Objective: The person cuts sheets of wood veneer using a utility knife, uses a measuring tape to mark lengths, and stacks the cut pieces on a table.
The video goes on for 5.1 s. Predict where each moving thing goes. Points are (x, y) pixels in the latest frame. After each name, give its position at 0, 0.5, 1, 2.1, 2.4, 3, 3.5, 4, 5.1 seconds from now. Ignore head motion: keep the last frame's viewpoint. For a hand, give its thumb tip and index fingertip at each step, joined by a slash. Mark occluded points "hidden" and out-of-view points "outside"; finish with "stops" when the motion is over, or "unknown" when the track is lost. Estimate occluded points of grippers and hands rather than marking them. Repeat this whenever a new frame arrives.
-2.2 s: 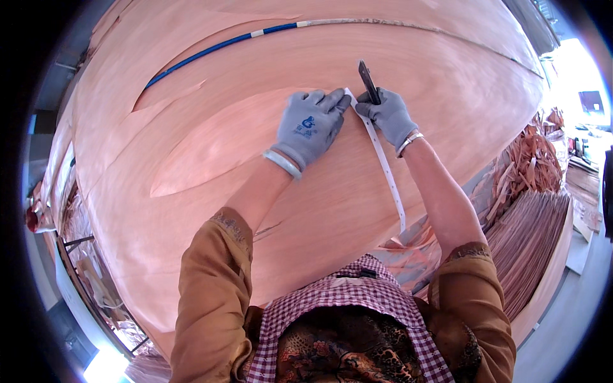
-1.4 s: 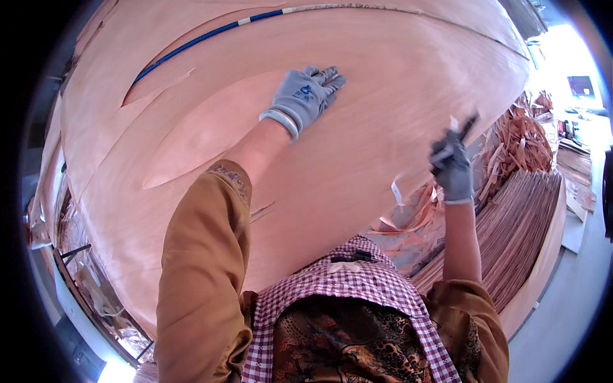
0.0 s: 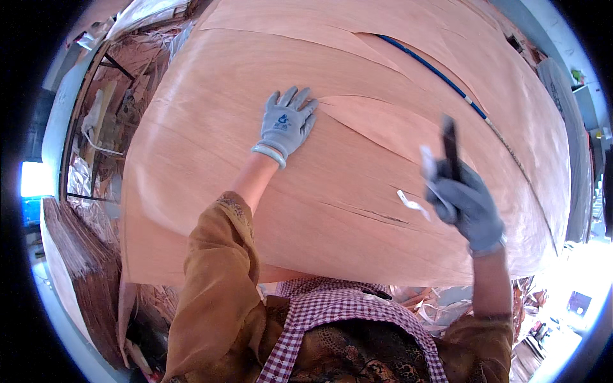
black utility knife: (450, 148) (337, 91) (331, 114) (391, 99) (391, 113) (377, 123) (374, 144) (494, 199) (460, 169)
white paper tape strip: (431, 187) (327, 112) hidden (405, 152) (393, 159) (388, 173) (422, 193) (456, 214) (458, 208)
left hand: (311, 116)/(314, 101) (310, 112)/(312, 98) (318, 130)/(325, 112) (368, 113)/(377, 102) (362, 120)/(367, 104) (359, 151)/(368, 133) (358, 161)/(366, 143) (358, 160)/(374, 145) (443, 152)/(455, 138)
right hand: (443, 182)/(432, 172) (329, 111)/(331, 109) (330, 135)/(334, 140) (386, 113)/(388, 118) (382, 129)/(379, 133) (372, 142)/(374, 142) (375, 155)/(377, 162) (478, 207)/(474, 205) (455, 183)/(453, 186)

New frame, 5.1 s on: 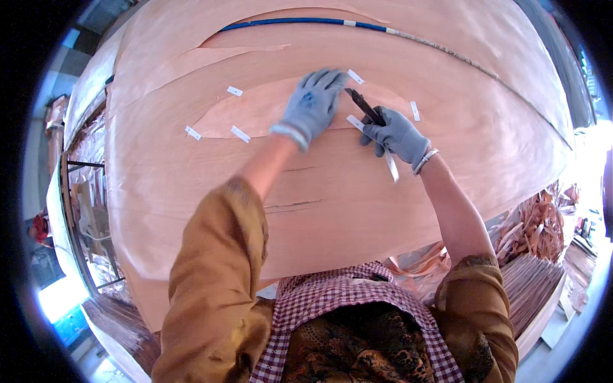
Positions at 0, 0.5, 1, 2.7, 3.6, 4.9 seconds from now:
black utility knife: (364, 106) (368, 106) (364, 107) (372, 258) (378, 215) (387, 223)
curved veneer patch piece: hidden hidden hidden (375, 227) (360, 218) (324, 284)
left hand: (337, 98)/(344, 74) (343, 141)/(349, 114) (355, 152)/(355, 128) (330, 220)/(337, 191) (320, 206)/(325, 179) (303, 296)/(288, 253)
right hand: (363, 126)/(368, 130) (364, 128)/(366, 127) (364, 128)/(371, 130) (364, 258)/(361, 257) (374, 224)/(372, 219) (363, 233)/(362, 225)

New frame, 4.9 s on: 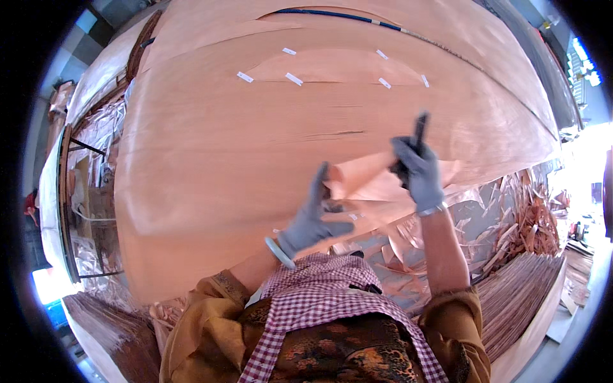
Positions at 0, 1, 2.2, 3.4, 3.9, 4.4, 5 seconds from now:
black utility knife: (420, 134) (369, 169) (361, 142) (270, 143) (323, 150) (419, 133) (268, 134)
curved veneer patch piece: (378, 179) (320, 135) (303, 121) (335, 133) stops
thin veneer strip: hidden (255, 202) (162, 205) stops
left hand: (349, 212)/(334, 169) (247, 175)/(223, 157) (262, 148)/(263, 141) (260, 153)/(252, 132) (300, 138)/(299, 123) (309, 140)/(302, 126) (316, 138)/(307, 130)
right hand: (402, 143)/(398, 144) (379, 177)/(371, 157) (369, 145)/(365, 137) (290, 149)/(296, 144) (349, 155)/(349, 153) (435, 136)/(436, 134) (289, 125)/(293, 119)

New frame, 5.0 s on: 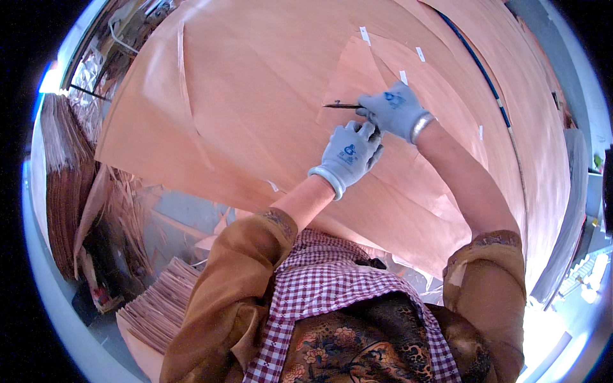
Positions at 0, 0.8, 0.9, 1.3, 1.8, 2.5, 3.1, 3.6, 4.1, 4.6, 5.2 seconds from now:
black utility knife: (343, 105) (417, 137) (421, 146) (437, 196) (451, 241) (439, 267) (459, 140) (352, 285) (366, 306) (398, 302) (376, 311)
curved veneer patch piece: (393, 148) (393, 148) (393, 148) (393, 148) (393, 148) (393, 148) (397, 156) (407, 164) stops
long curved veneer strip: hidden hidden hidden hidden (400, 197) (367, 228) hidden hidden hidden hidden hidden
left hand: (378, 149)/(378, 134) (376, 143)/(389, 131) (376, 142)/(389, 131) (374, 139)/(388, 129) (374, 140)/(387, 127) (371, 140)/(386, 128) (375, 147)/(387, 133) (380, 149)/(393, 134) (383, 160)/(397, 148) (368, 291)/(367, 297) (359, 297)/(347, 293)
right hand: (367, 117)/(374, 115) (429, 157)/(434, 157) (430, 165)/(437, 166) (438, 215)/(445, 218) (448, 248)/(448, 247) (438, 263)/(439, 260) (458, 155)/(461, 148) (348, 296)/(343, 279) (352, 320)/(354, 301) (382, 312)/(378, 309) (362, 320)/(356, 311)

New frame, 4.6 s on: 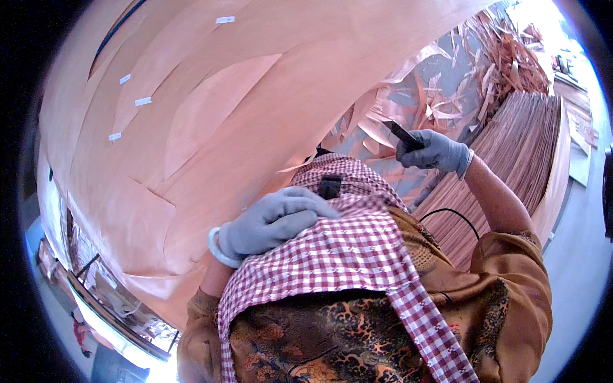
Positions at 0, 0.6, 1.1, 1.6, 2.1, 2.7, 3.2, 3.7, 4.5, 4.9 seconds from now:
black utility knife: (403, 135) (394, 174) (408, 133) (324, 122) (311, 108) (269, 116) (295, 37) (282, 38) (285, 39) (293, 43)
white paper tape strip: hidden (359, 207) (374, 165) (307, 151) (263, 164) (263, 145) (280, 57) (275, 59) (276, 58) (282, 60)
curved veneer patch piece: (206, 105) (206, 105) (206, 105) (206, 105) (206, 105) (206, 105) (191, 120) (183, 122) stops
left hand: (310, 217)/(327, 214) (310, 232)/(307, 236) (303, 212)/(312, 219) (269, 141)/(277, 151) (251, 142)/(254, 151) (246, 138)/(251, 146) (248, 97)/(252, 78) (254, 91)/(254, 64) (256, 79)/(245, 55) (269, 79)/(266, 52)
right hand: (402, 163)/(400, 164) (391, 200)/(381, 196) (397, 164)/(385, 165) (321, 163)/(315, 155) (312, 129)/(304, 118) (274, 147)/(268, 141) (292, 60)/(289, 60) (281, 57)/(280, 56) (282, 58)/(280, 55) (291, 68)/(299, 68)

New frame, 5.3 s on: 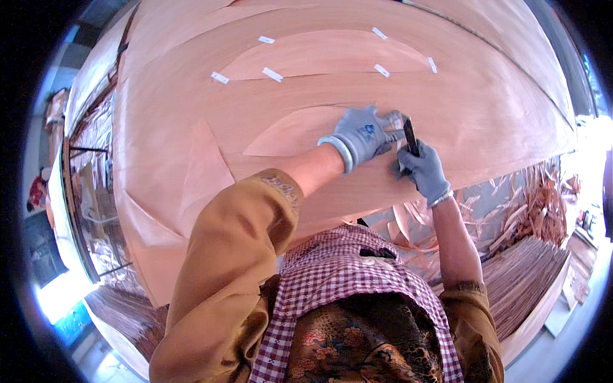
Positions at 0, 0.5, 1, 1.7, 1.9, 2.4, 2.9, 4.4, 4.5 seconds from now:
black utility knife: (410, 137) (366, 90) (348, 88) (349, 87) (346, 75) (356, 86) (350, 87) (366, 179) (362, 185)
white paper tape strip: (399, 139) (357, 108) (344, 106) (339, 102) (339, 100) (346, 102) (346, 106) hidden hidden
left hand: (386, 144)/(400, 134) (314, 121)/(315, 99) (330, 122)/(338, 103) (329, 123)/(328, 106) (330, 122)/(330, 108) (330, 121)/(330, 103) (332, 118)/(341, 101) (209, 186)/(188, 179) (209, 185)/(190, 179)
right hand: (398, 155)/(401, 156) (360, 110)/(360, 108) (344, 107)/(351, 106) (346, 107)/(350, 109) (344, 94)/(345, 98) (350, 103)/(355, 106) (346, 106)/(357, 108) (360, 199)/(363, 196) (357, 205)/(359, 201)

